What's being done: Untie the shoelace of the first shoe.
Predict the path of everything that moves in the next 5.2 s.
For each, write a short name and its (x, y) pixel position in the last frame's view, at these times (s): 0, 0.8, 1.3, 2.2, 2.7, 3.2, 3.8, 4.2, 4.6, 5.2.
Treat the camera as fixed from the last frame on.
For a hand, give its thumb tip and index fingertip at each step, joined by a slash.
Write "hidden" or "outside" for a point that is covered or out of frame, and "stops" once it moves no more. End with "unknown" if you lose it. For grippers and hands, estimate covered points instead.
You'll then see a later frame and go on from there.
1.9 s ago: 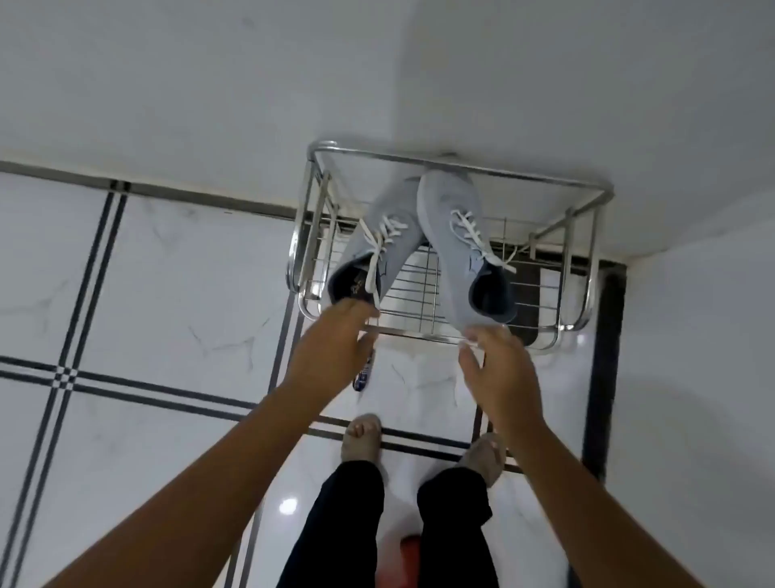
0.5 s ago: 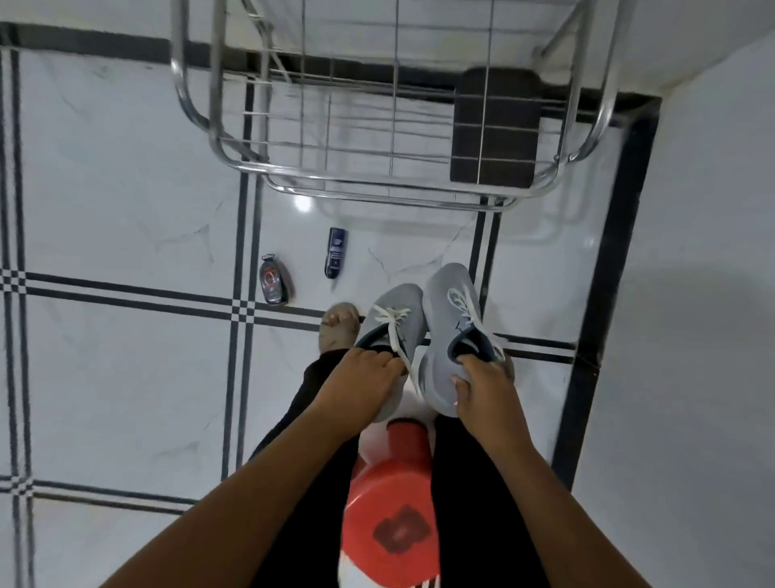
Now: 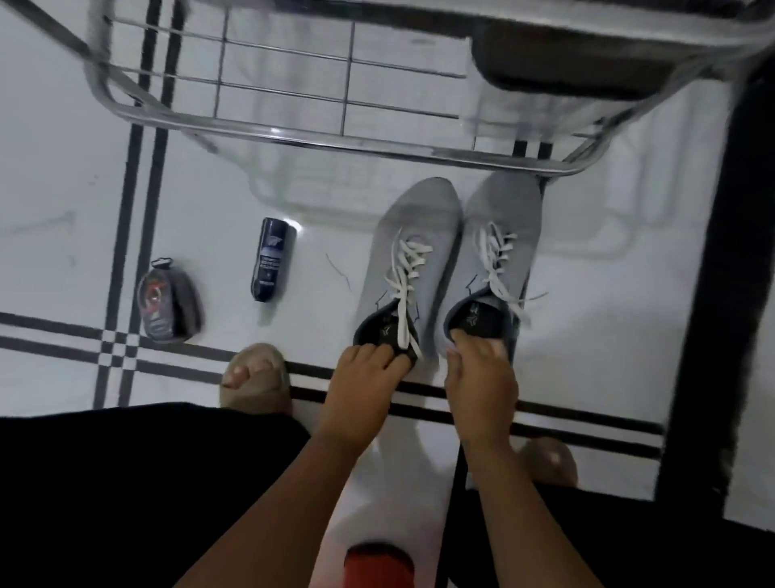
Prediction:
gray sneaker: (407, 273) (382, 363) (374, 384) (372, 393) (375, 400) (386, 391) (378, 386) (354, 386) (357, 396) (362, 400)
gray sneaker: (490, 267) (468, 363) (459, 386) stops
white shoelace: (406, 273) (385, 359) (375, 381) (375, 380) (375, 384) (387, 373) (377, 370) (350, 375) (351, 387) (356, 379)
white shoelace: (496, 261) (473, 344) (462, 362) stops
left hand: (386, 380)/(402, 369) (373, 459)/(387, 448) (362, 431)/(352, 401) (375, 411)/(370, 408) (364, 407)/(362, 404) (298, 383)/(271, 376) (355, 416)/(353, 413) (346, 414)/(349, 393) (312, 383)/(324, 406) (298, 376)/(309, 371)
right hand: (457, 362)/(455, 338) (446, 409)/(441, 378) (388, 451)/(406, 442) (379, 419)/(379, 406) (381, 419)/(385, 420) (422, 393)/(418, 393) (397, 415)/(405, 406) (380, 414)/(381, 414) (387, 412)/(384, 418) (391, 410)/(392, 427)

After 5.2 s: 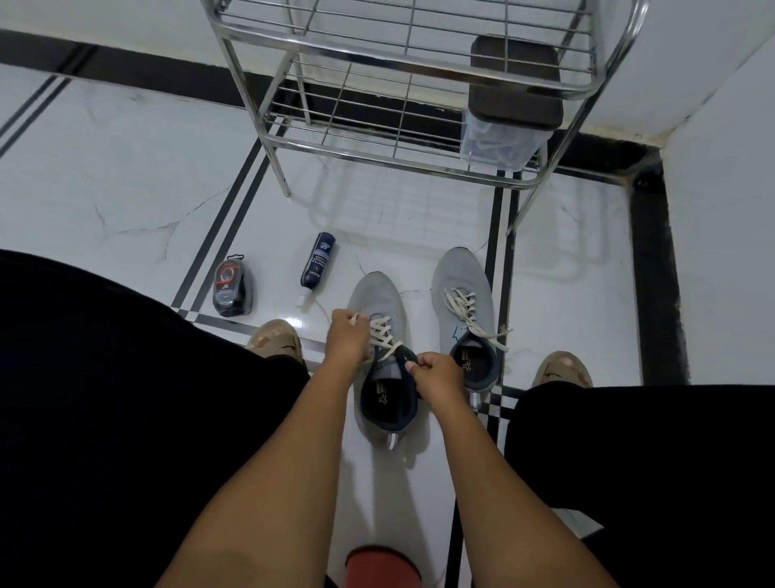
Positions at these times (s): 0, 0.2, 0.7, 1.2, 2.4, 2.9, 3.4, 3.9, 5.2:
gray sneaker: (384, 355) (382, 354) (382, 352) (389, 359) (384, 366) (378, 378) (382, 379) (382, 371) (386, 376)
white shoelace: (380, 336) (380, 338) (384, 334) (393, 339) (381, 342) (373, 341) (380, 343) (377, 351) (390, 355)
left hand: (340, 315)/(347, 318) (319, 317)/(290, 326) (367, 362)/(365, 366) (364, 362)/(364, 366) (384, 366)/(386, 353) (382, 340)/(383, 347) (397, 362)/(395, 364) (359, 337)/(319, 331) (361, 363)/(363, 373)
right hand: (407, 363)/(408, 373) (408, 366)/(408, 370) (390, 377)/(377, 361) (382, 366)/(381, 365) (404, 375)/(398, 375) (400, 377)/(396, 380) (405, 376)/(403, 381) (404, 381)/(408, 389) (426, 313)/(417, 316)

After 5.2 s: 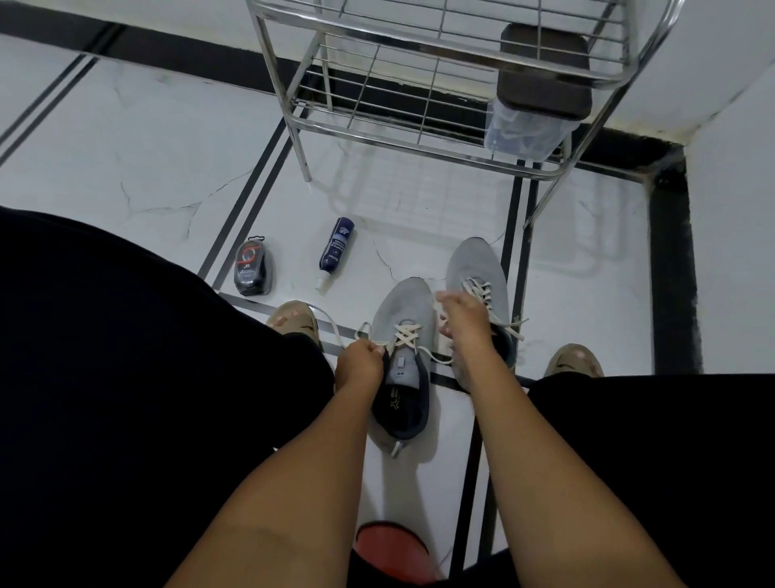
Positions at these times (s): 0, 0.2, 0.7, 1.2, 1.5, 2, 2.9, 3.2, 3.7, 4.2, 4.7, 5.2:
gray sneaker: (402, 359) (402, 359) (398, 363) (397, 366) (394, 362) (394, 365) (400, 364) (399, 366) (400, 371) (401, 371) (402, 375) (403, 378)
white shoelace: (408, 337) (405, 336) (397, 333) (401, 337) (393, 341) (393, 340) (397, 343) (385, 344) (390, 345) (393, 346) stops
left hand: (378, 345)/(379, 355) (378, 345)/(378, 353) (398, 351)/(402, 342) (408, 344)/(402, 343) (339, 307)/(351, 315) (365, 320)/(373, 331) (382, 356)/(379, 360) (366, 352)/(367, 357) (376, 355)/(377, 360) (376, 356)/(376, 362) (386, 356)/(386, 345) (386, 334)/(388, 348)
right hand: (445, 298)/(436, 300) (417, 323)/(411, 332) (409, 371)/(417, 377) (413, 366)/(420, 377) (415, 367)/(418, 373) (416, 367)/(416, 373) (421, 367)/(421, 348) (402, 345)/(410, 351) (415, 341)/(410, 347) (416, 344)/(408, 354) (415, 373)/(421, 380) (429, 372)/(425, 377)

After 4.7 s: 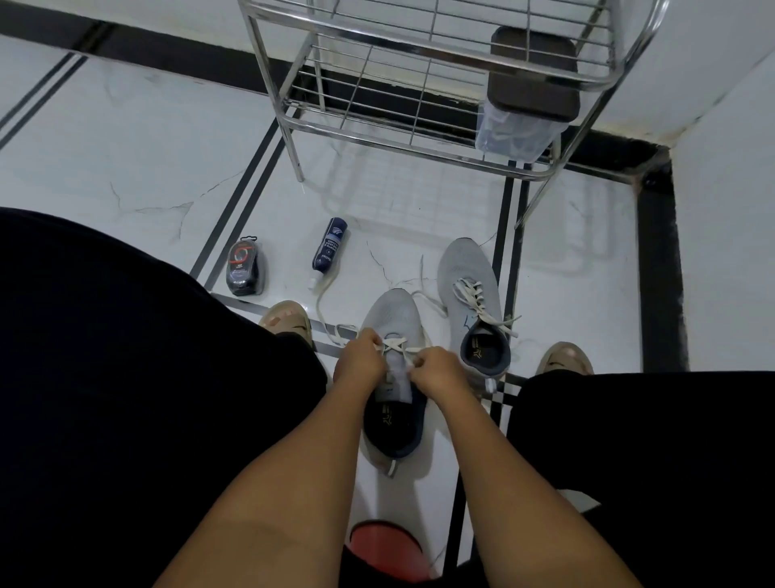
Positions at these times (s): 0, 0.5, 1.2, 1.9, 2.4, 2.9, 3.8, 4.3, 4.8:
left hand: (379, 355)/(379, 344) (379, 333)/(381, 347) (397, 346)/(398, 348) (371, 332)/(375, 335) (332, 331)/(348, 324) (391, 362)/(370, 348) (373, 361)/(366, 365) stops
right hand: (408, 371)/(414, 378) (422, 370)/(418, 375) (421, 368)/(420, 377) (420, 369)/(414, 375) (424, 370)/(420, 374) (423, 370)/(422, 370) (399, 340)/(394, 336) (435, 301)/(441, 304) (408, 336)/(402, 344)

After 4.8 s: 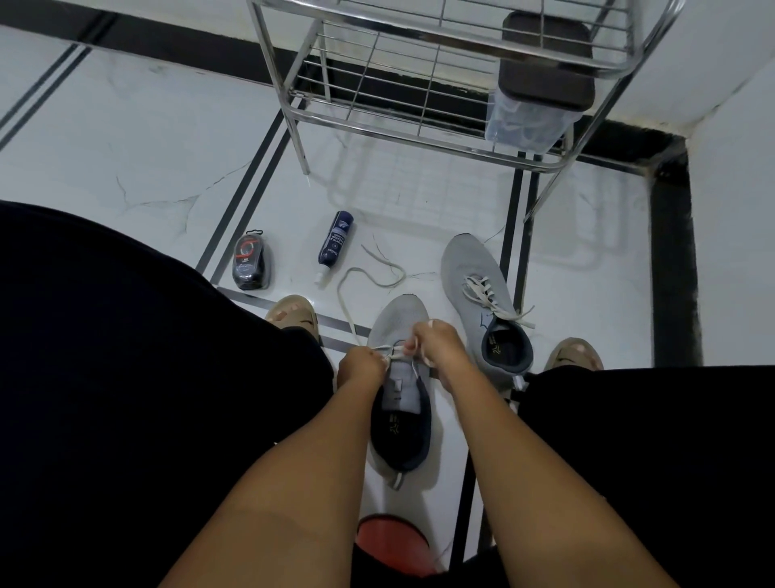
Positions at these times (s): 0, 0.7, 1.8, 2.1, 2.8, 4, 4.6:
white shoelace: (394, 350) (397, 345) (407, 341) (408, 339) (397, 334) (382, 314) (412, 327)
left hand: (382, 358)/(377, 361) (385, 354)/(388, 344) (391, 335)/(377, 325) (392, 344)/(393, 345) (376, 327)/(381, 331) (402, 359)/(387, 363) (380, 361)/(378, 368)
right hand: (415, 331)/(409, 340) (414, 348)/(440, 332) (428, 365)/(425, 372) (425, 364)/(422, 371) (430, 367)/(424, 375) (414, 337)/(406, 335) (499, 287)/(496, 274)

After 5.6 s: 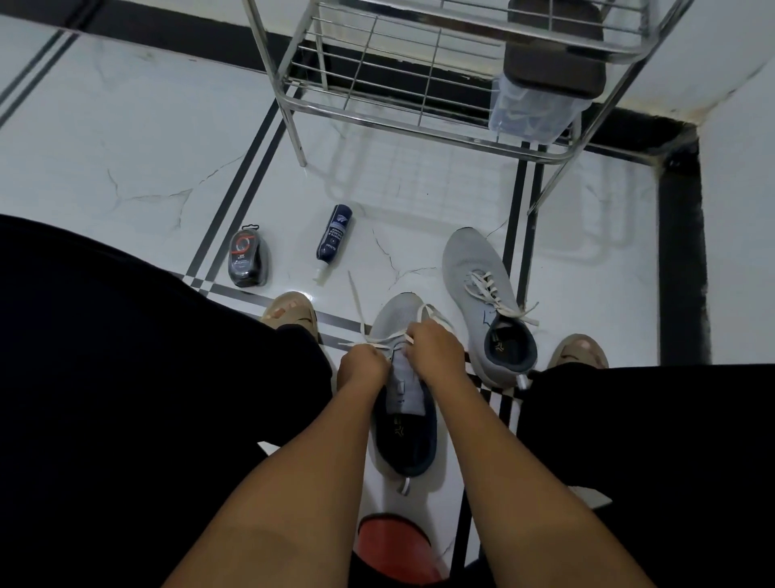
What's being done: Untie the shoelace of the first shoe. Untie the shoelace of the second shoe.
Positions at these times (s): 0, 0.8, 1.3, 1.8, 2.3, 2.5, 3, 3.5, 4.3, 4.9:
gray sneaker: (403, 383) (406, 382) (401, 351) stops
white shoelace: (396, 336) (409, 320) (510, 235) (556, 221) outside (731, 229) (607, 309) stops
white shoelace: (488, 291) (488, 291) (488, 291) (488, 291) (488, 291) (488, 291) (488, 291) (505, 301) (491, 306) (490, 294)
left hand: (381, 357)/(380, 365) (402, 333)/(394, 308) (471, 212)/(488, 230) (456, 129)/(473, 131) (600, 223)/(605, 238) (497, 303)/(502, 309) (502, 329)/(484, 322) (468, 338)/(467, 332) (494, 313)/(494, 305) (478, 271)/(468, 259)
right hand: (414, 345)/(418, 350) (410, 323)/(417, 328) (544, 242)/(549, 232) (561, 226)/(556, 223) (694, 64)/(717, 100) (646, 204)/(669, 218) (551, 304)/(550, 298) (599, 241)/(601, 241) (495, 331)/(504, 322) (503, 300)/(518, 298)

